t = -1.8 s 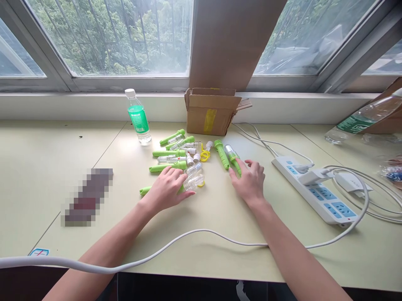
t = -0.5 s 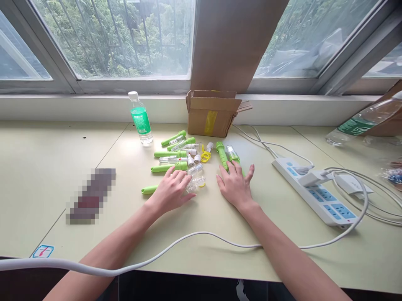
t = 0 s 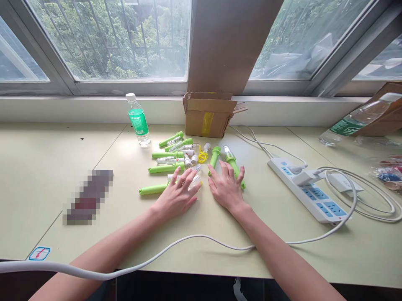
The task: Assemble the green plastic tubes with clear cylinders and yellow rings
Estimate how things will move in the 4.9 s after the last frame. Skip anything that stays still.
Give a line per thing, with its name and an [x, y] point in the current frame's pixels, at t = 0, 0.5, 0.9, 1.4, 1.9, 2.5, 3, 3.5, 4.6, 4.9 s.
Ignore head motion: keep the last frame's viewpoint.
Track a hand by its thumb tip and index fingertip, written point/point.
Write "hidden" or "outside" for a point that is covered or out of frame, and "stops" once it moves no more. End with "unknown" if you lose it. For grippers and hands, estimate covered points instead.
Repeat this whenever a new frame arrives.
green plastic tube: [214, 161] [215, 165] [215, 171] [215, 171] [208, 176] [202, 183] [203, 183] [206, 183] stops
yellow ring: [201, 183] [203, 182] [205, 181] [206, 177] [184, 166] [182, 170] [187, 173] [189, 173] stops
left hand: [196, 197]/[201, 186] [199, 190]/[202, 183] [202, 187]/[204, 189] [205, 183]/[206, 183] [185, 174]/[183, 162] [183, 172]/[180, 170] [186, 181]/[185, 176] [190, 182]/[188, 177] [188, 181]/[189, 181] [191, 182]/[190, 178]
right hand: [211, 177]/[210, 166] [215, 177]/[215, 175] [217, 178]/[220, 167] [218, 179]/[219, 173] [211, 183]/[212, 179] [209, 190]/[205, 186] [212, 189]/[203, 181] [213, 186]/[205, 179] stops

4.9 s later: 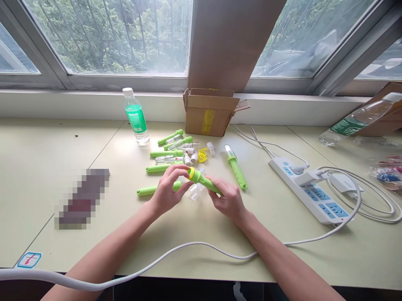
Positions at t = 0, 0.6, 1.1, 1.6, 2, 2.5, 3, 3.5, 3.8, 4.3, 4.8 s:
right hand: [213, 188]/[204, 178] [208, 191]/[203, 184] [204, 195]/[202, 189] [203, 196]/[206, 190] [203, 195]/[206, 191] [204, 195]/[206, 190] [207, 197]/[205, 193] [210, 198]/[206, 197] [212, 198]/[207, 199] [211, 194]/[203, 200] [209, 187]/[208, 200]

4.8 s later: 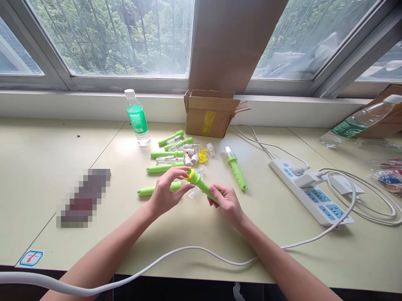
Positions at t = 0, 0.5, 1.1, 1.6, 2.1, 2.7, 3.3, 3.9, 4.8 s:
left hand: [193, 187]/[189, 179] [195, 190]/[187, 183] [196, 192]/[188, 182] [197, 193]/[190, 183] [193, 189]/[192, 183] stops
right hand: [209, 187]/[208, 200] [209, 188]/[204, 200] [204, 193]/[201, 196] [206, 192]/[202, 198] [206, 196]/[206, 200] [200, 196]/[201, 190] [206, 191]/[202, 200] [204, 198]/[204, 194] [202, 198]/[203, 195]

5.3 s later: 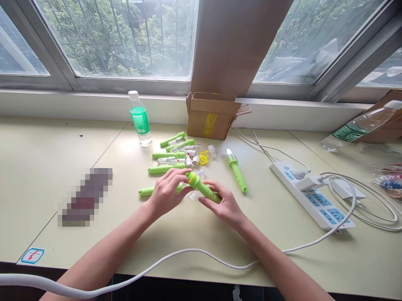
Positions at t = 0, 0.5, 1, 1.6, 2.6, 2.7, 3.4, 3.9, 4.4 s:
green plastic tube: [204, 189] [203, 190] [207, 194] [208, 194] stops
right hand: [200, 198]/[200, 186] [203, 198]/[199, 193] [206, 196]/[200, 196] [209, 194]/[202, 195] [207, 197]/[202, 194] [208, 195]/[203, 194] [207, 197]/[208, 194] [208, 193]/[205, 196] [207, 195]/[205, 197]

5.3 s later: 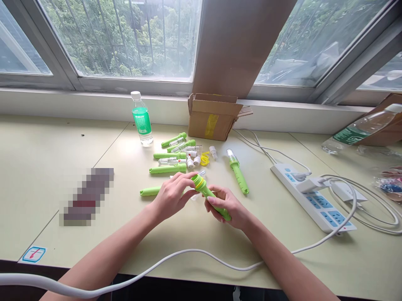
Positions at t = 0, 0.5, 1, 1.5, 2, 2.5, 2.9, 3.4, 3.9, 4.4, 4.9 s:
right hand: [207, 198]/[204, 198] [205, 201]/[202, 194] [208, 192]/[202, 198] [207, 204]/[204, 194] [209, 194]/[202, 200] [208, 199]/[205, 199] [207, 203]/[203, 196] [209, 192]/[203, 201] [207, 198]/[206, 198] [206, 199]/[204, 190] [212, 190]/[208, 204]

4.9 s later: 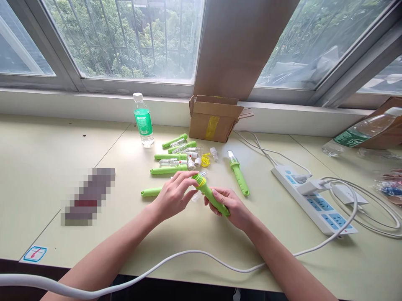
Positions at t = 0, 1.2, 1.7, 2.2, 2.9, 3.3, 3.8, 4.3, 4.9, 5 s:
right hand: [213, 192]/[208, 205] [209, 196]/[204, 199] [207, 201]/[203, 194] [208, 194]/[205, 203] [209, 194]/[206, 205] [210, 192]/[206, 204] [209, 196]/[203, 193] [212, 193]/[205, 203] [212, 193]/[205, 200] [213, 191]/[207, 204]

